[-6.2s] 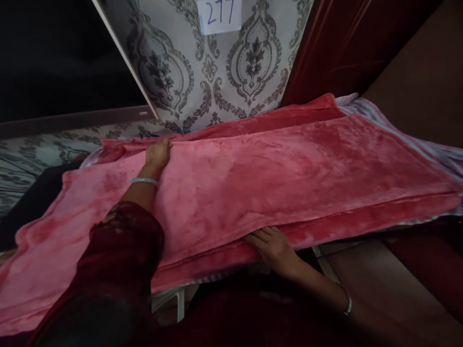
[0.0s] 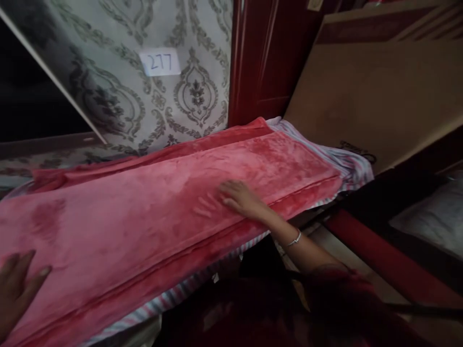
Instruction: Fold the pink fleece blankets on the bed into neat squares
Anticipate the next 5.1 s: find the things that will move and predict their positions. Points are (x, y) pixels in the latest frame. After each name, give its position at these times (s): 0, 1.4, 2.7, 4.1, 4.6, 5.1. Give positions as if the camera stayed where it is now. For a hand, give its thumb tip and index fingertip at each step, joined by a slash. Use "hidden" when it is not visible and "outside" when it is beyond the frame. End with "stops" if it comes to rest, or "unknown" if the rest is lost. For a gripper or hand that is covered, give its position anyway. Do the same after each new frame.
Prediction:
right hand: (221, 200)/(216, 187) (213, 187)/(210, 178) unknown

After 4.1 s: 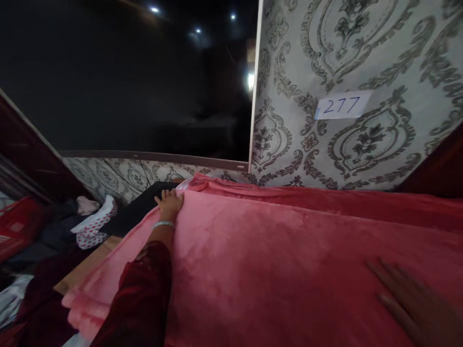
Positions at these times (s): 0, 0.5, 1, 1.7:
left hand: (185, 200)/(181, 194) (222, 207)/(219, 197) (238, 216)/(235, 203) (227, 199)/(221, 191)

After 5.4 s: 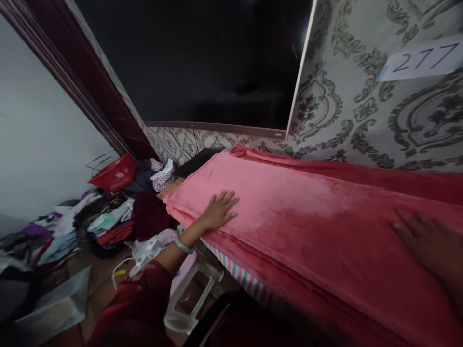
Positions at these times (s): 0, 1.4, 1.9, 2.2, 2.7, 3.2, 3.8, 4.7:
pink fleece blanket: (344, 236) (359, 261) (360, 250) (377, 252) (373, 246) (402, 260) (386, 253) (407, 252)
left hand: (235, 213)/(238, 198) (190, 217)/(189, 219) (183, 195)/(176, 201) (194, 178)/(189, 181) (282, 252)/(293, 248) (282, 261)/(306, 251) (287, 266)/(306, 255) (295, 265)/(308, 244)

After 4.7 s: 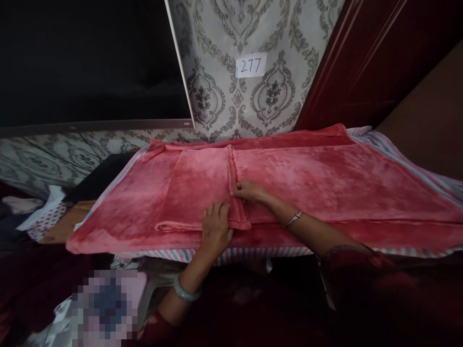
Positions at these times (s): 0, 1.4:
left hand: (226, 226)/(229, 206) (224, 230)/(234, 218)

